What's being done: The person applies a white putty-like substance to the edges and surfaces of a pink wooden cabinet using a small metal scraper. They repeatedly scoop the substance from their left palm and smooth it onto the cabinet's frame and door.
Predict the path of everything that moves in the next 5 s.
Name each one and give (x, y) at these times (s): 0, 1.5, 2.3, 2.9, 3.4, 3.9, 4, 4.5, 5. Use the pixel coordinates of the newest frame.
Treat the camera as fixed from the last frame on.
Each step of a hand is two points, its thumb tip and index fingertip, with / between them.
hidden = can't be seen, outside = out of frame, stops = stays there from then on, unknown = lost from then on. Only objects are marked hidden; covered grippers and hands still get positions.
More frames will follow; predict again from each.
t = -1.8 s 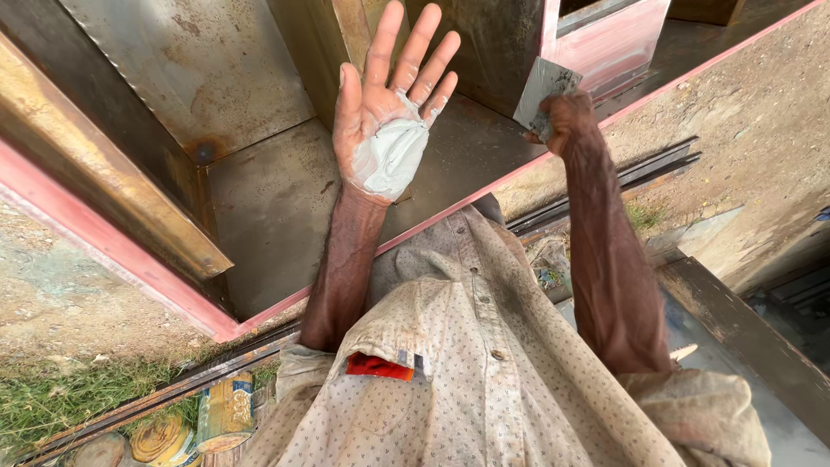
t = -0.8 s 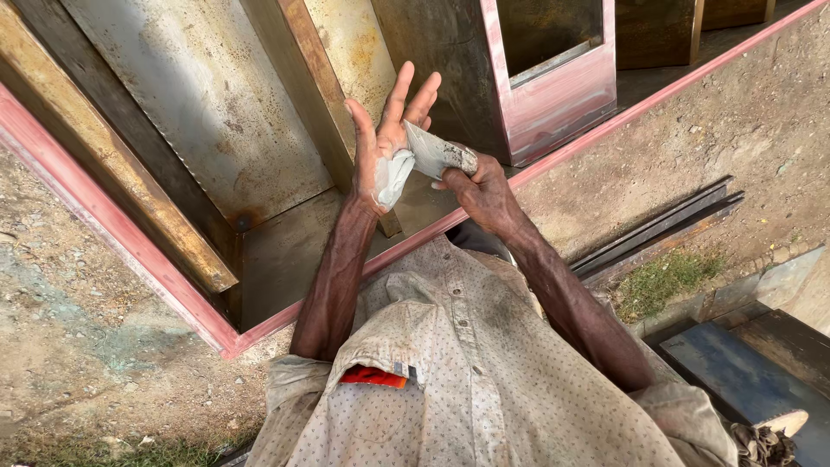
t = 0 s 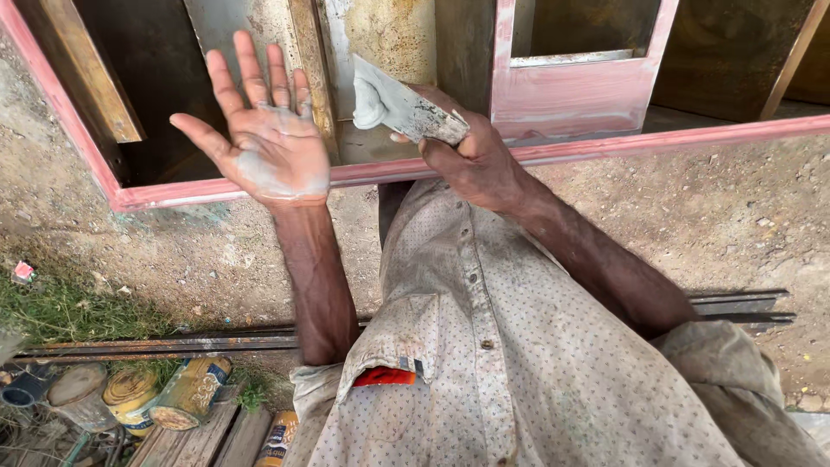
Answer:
small flat metal scraper: (407, 109) (429, 118) (445, 133) (456, 135) (440, 66) (441, 85) (435, 108) (403, 77) (359, 199)
lump of white putty: (370, 104) (264, 254) (277, 258) (278, 254) (278, 251) (277, 250) (280, 248) (255, 242) (307, 183)
left hand: (179, 126)/(221, 50) (220, 244)/(239, 207) (244, 243)/(263, 210) (243, 238)/(265, 205) (245, 236)/(265, 203) (244, 234)/(264, 200) (244, 234)/(266, 200) (224, 227)/(245, 189) (257, 174)/(269, 125)
right hand: (422, 146)/(398, 100) (453, 132)/(421, 117) (452, 128)/(435, 122) (466, 145)/(449, 132) (460, 61)/(444, 54) (447, 86)/(457, 84) (440, 109)/(451, 109) (415, 75)/(422, 83) (375, 215)/(345, 191)

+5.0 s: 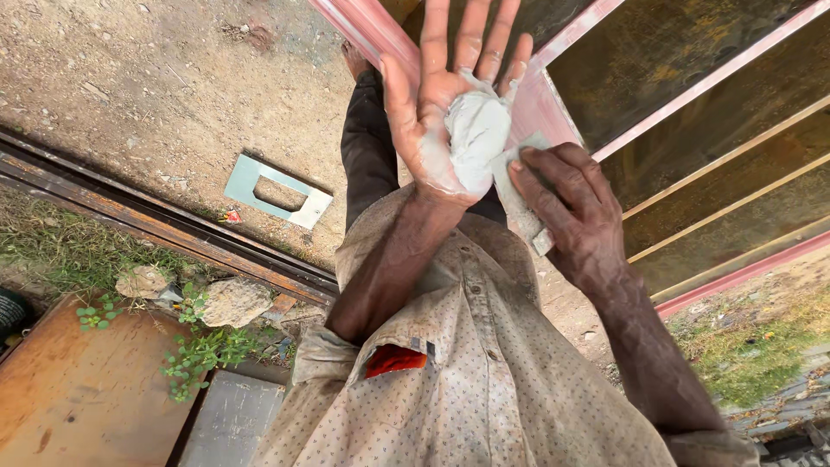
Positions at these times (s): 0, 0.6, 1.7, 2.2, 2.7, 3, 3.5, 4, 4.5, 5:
small flat metal scraper: (521, 189) (509, 97) (679, 51) (531, 276) (460, 339) (435, 366) (217, 275) (88, 322) (216, 167) (298, 194)
lump of white putty: (476, 135) (344, 236) (372, 257) (456, 373) (438, 419) (400, 366) (169, 272) (63, 288) (74, 295) (267, 176)
left hand: (379, 59)/outside (257, 219)/(304, 137) (296, 230)/(353, 130) (437, 378)/(479, 231) (380, 463)/(484, 300) outside/(374, 316) outside outside outside (364, 156)/(388, 40)
right hand: (520, 215)/(518, 174) (535, 82)/(524, 87) (693, 80)/(673, 64) (531, 288)/(530, 259) (458, 351)/(450, 320) (429, 385)/(415, 351) (226, 312)/(209, 272) (164, 330)/(77, 332) (242, 209)/(232, 159) (297, 211)/(292, 177)

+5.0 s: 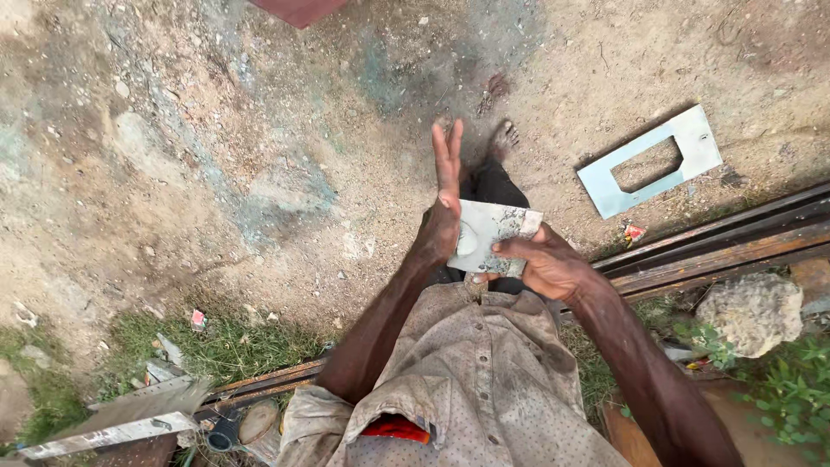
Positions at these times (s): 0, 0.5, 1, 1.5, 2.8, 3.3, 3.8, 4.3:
small flat metal scraper: (494, 237) (530, 149) (518, 107) (578, 83) (546, 75) outside outside outside
lump of white putty: (466, 239) (512, 132) (492, 101) (554, 45) (466, 53) (458, 40) (472, 17) (483, 14)
left hand: (437, 194)/(434, 116) (433, 57)/(453, 41) (474, 29)/(513, 25) outside outside outside outside outside
right hand: (498, 249)/(485, 229) (521, 168)/(526, 145) (524, 145)/(539, 104) (570, 98)/(578, 66) (543, 89)/(535, 105) (573, 2)/(557, 10) outside outside

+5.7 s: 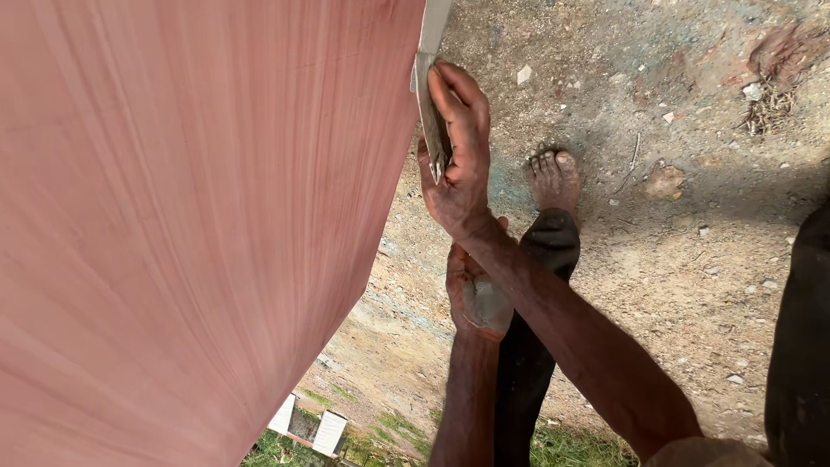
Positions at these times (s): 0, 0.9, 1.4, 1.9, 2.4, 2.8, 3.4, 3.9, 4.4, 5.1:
small flat metal scraper: (429, 114) (488, 171) (518, 200) (582, 405) (695, 375) (796, 374) (739, 364) (735, 178) (646, 30) (574, 369)
lump of white putty: (488, 304) (494, 309) (469, 304) (539, 363) (651, 367) (753, 343) (618, 366) (565, 367) (589, 369) (548, 323)
left hand: (461, 248)/(474, 220) (457, 246)/(474, 217) (425, 248)/(446, 215) (457, 328)/(493, 267) (646, 370)/(725, 276) (520, 311)/(568, 219) (553, 321)/(578, 234) (529, 295)/(545, 257) (563, 299)/(570, 262) (491, 281)/(522, 242)

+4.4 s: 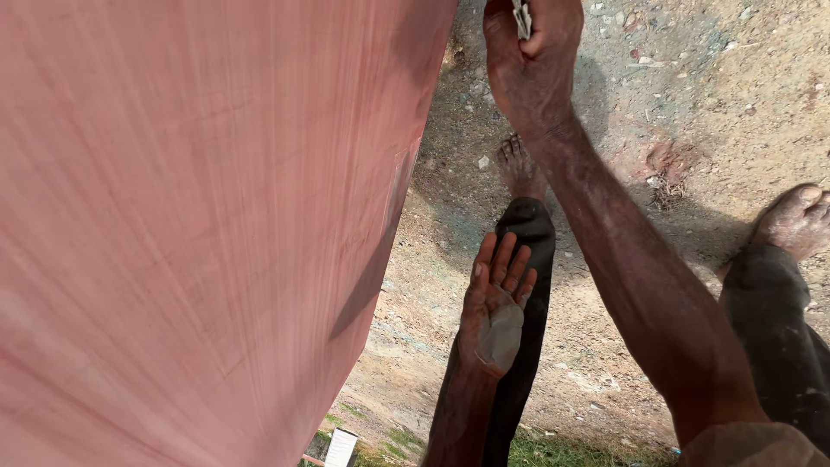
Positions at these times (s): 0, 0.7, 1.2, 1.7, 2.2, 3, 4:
small flat metal scraper: (521, 18) (480, 331) (570, 115) (545, 181) (520, 246) (486, 118) (620, 346)
lump of white putty: (502, 333) (472, 293) (482, 316) (482, 323) (460, 312) (467, 316) (546, 419)
left hand: (479, 270)/(492, 238) (419, 256)/(448, 220) (426, 264)/(456, 221) (426, 265)/(459, 219) (404, 265)/(429, 225) (402, 270)/(432, 226) (488, 358)/(568, 297)
right hand: (495, 17)/outside (491, 345)/(488, 311) (568, 142)/(560, 129) unknown

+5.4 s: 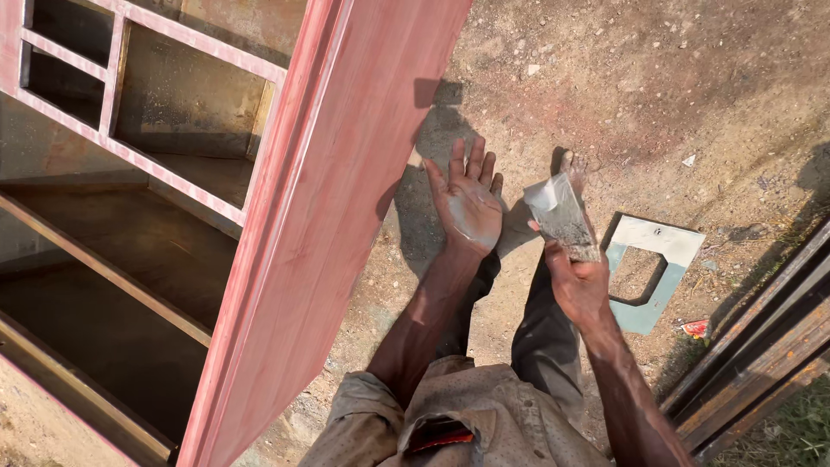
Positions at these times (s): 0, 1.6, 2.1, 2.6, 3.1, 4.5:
small flat metal scraper: (560, 217) hidden outside (435, 23) (453, 59) (500, 326)
lump of white putty: (542, 196) (451, 216) (447, 206) (452, 201) (435, 162) hidden
left hand: (427, 169)/(462, 140) (438, 170)/(451, 168) (433, 163)/(449, 159) (442, 157)/(458, 153) (395, 125)/(414, 112) (410, 324)/(393, 246)

